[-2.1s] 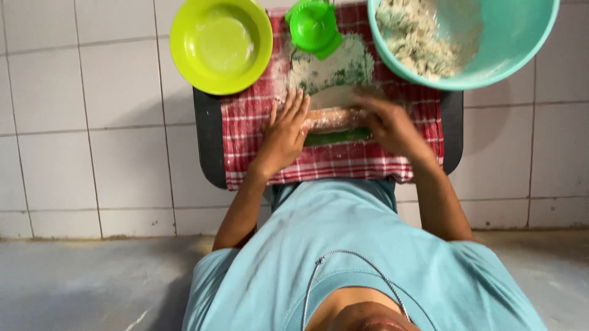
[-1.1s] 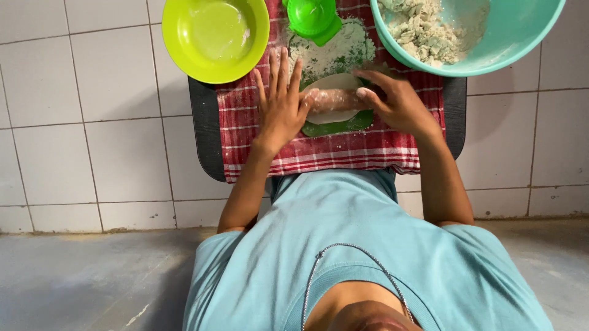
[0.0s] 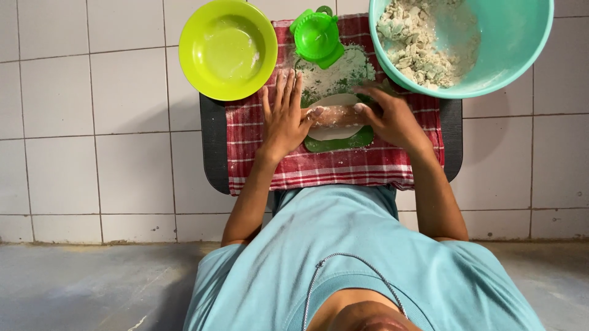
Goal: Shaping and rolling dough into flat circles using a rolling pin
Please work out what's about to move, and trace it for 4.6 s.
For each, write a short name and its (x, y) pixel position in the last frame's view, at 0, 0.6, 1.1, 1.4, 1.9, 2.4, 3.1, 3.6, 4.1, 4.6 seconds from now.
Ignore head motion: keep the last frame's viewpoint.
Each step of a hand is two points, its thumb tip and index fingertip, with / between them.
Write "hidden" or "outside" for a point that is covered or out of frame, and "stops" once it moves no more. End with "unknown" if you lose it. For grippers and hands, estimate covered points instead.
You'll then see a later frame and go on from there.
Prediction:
wooden rolling pin: (337, 116) (335, 115) (335, 116) (331, 119) (293, 116) (273, 114) stops
piece of pale dough: (335, 116) (334, 117) (333, 118) (332, 119) (332, 119) (329, 117) (329, 123) (335, 130) (335, 124) (338, 126)
left hand: (324, 110)/(301, 74) (324, 107)/(299, 72) (320, 111)/(294, 72) (321, 132)/(309, 94) (292, 132)/(283, 108) (280, 127)/(265, 107) (298, 122)/(288, 94) (324, 134)/(326, 129) (322, 120)/(324, 118) (327, 127)/(333, 107)
right hand: (359, 110)/(352, 91) (358, 104)/(351, 83) (343, 132)/(341, 99) (342, 134)/(337, 104) (345, 116)/(348, 89) (334, 120)/(340, 93) (345, 117)/(340, 108) (348, 129)/(343, 120) (354, 125)/(346, 107) (349, 125)/(332, 112)

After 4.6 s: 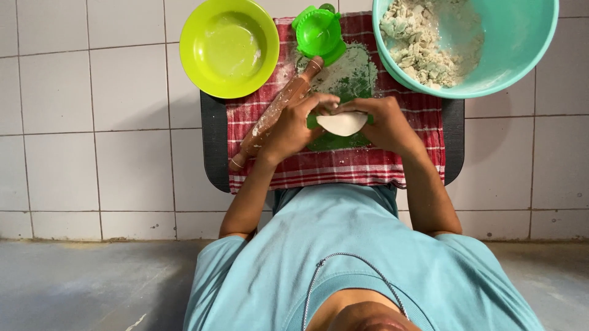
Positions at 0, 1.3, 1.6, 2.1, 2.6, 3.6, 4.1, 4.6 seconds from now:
wooden rolling pin: (276, 113) (276, 113) (276, 113) (277, 107) (283, 110) (334, 119) (345, 95) (339, 106)
piece of pale dough: (341, 122) (339, 108) (339, 107) (335, 108) (332, 109) (342, 103) (339, 111) (338, 110)
left hand: (330, 123)/(337, 102) (312, 111)/(313, 101) (288, 108)/(290, 100) (287, 125)/(271, 96) (287, 124)/(275, 96) (329, 134)/(340, 106) (318, 108)/(327, 74) (319, 101)/(312, 73)
right hand: (353, 121)/(336, 108) (369, 99)/(368, 97) (379, 104)/(378, 102) (354, 102)/(359, 96) (355, 98)/(347, 86) (352, 134)/(355, 104) (364, 112)/(374, 82) (359, 111)/(366, 95)

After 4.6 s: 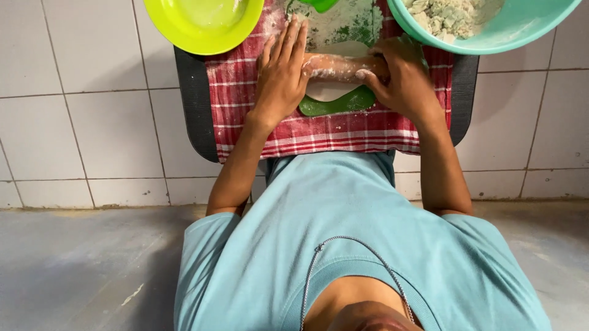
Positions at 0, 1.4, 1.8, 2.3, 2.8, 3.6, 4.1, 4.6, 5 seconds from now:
wooden rolling pin: (339, 68) (337, 89) (340, 69) (343, 58) (340, 64) (336, 101) (281, 87) (251, 79) (243, 84)
left hand: (314, 60)/(305, 24) (317, 102)/(309, 59) (322, 65)/(312, 18) (301, 42)/(315, 2) (320, 43)/outside (321, 130)/(312, 83) (284, 108)/(273, 75) (267, 95)/(244, 61) (275, 85)/(252, 49)
right hand: (362, 74)/(371, 54) (355, 106)/(364, 73) (360, 61)/(359, 52) (373, 38)/(357, 32) (368, 39)/(358, 41) (365, 117)/(362, 82) (344, 82)/(365, 32) (356, 68)/(375, 30) (364, 64)/(372, 48)

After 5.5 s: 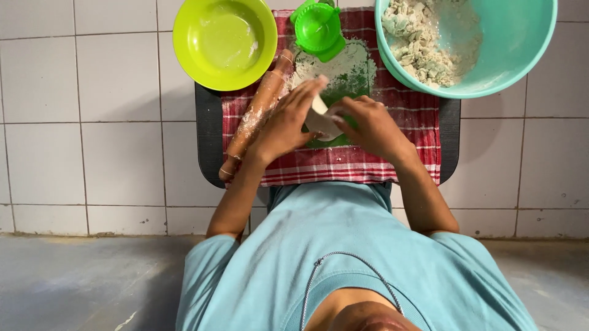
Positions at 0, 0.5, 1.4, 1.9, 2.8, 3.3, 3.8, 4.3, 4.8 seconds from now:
piece of pale dough: (322, 119) (317, 132) (319, 141) (328, 115) (330, 104) (330, 101) (333, 101) (334, 101) (334, 108)
green plastic dumpling mold: (318, 29) (313, 30) (328, 101) (307, 135) hidden hidden hidden (332, 119) (332, 120)
left hand: (320, 130)/(323, 83) (301, 124)/(324, 117) (318, 140)/(330, 127) (316, 92)/(324, 72) (317, 82)/(319, 74) (304, 89)/(299, 64) (311, 120)/(308, 94) (332, 141)/(323, 110) (324, 144)/(324, 113)
right hand: (335, 119)/(332, 113) (325, 34)/(334, 7) (342, 96)/(345, 88) (339, 118)/(335, 113) (346, 104)/(347, 96) (360, 105)/(361, 104) (358, 127)/(360, 117) (349, 142)/(360, 118) (348, 147)/(359, 132)

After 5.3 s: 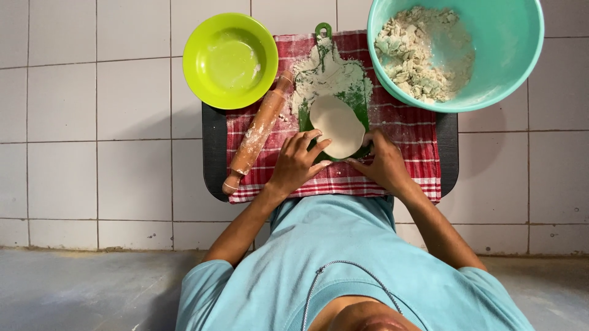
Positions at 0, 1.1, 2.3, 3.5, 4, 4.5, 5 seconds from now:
piece of pale dough: (336, 126) (335, 128) (322, 106) (324, 101) (329, 107) (333, 112) (337, 104)
green plastic dumpling mold: (334, 138) hidden (326, 125) (322, 118) (328, 124) (332, 127) (335, 125)
left hand: (328, 161)/(328, 142) (328, 162)/(326, 140) (318, 125)/(318, 113) (310, 119)/(307, 109) (327, 131)/(307, 100) (324, 136)/(317, 122) (320, 120)/(318, 112)
right hand: (349, 164)/(364, 143) (345, 161)/(362, 137) (334, 113)/(332, 109) (331, 109)/(343, 104) (344, 126)/(344, 101) (348, 130)/(350, 106) (351, 121)/(350, 105)

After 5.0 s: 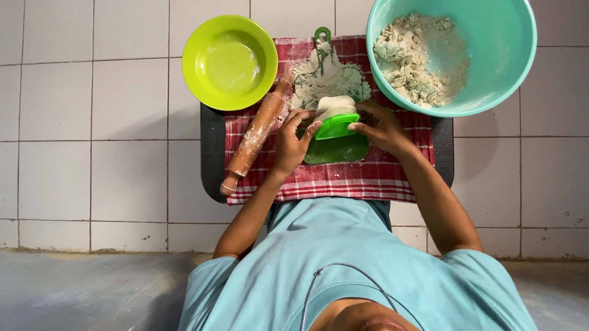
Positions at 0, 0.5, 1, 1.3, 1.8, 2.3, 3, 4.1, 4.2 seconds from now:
piece of pale dough: (336, 107) (336, 106) (344, 95) (344, 97) (348, 105) (345, 111) (336, 110) (332, 121) (330, 120)
left hand: (320, 122)/(318, 114) (320, 105)/(318, 100) (334, 95)/(333, 88) (329, 102)/(326, 81) (334, 117)/(340, 103) (343, 125)/(335, 102) (343, 125)/(335, 92) (333, 125)/(341, 101) (324, 123)/(339, 103)
right hand: (350, 124)/(349, 107) (347, 126)/(348, 111) (351, 110)/(349, 102) (361, 107)/(363, 97) (357, 115)/(347, 104) (346, 109)/(345, 101) (341, 107)/(339, 98) (341, 113)/(326, 112) (336, 114)/(318, 115)

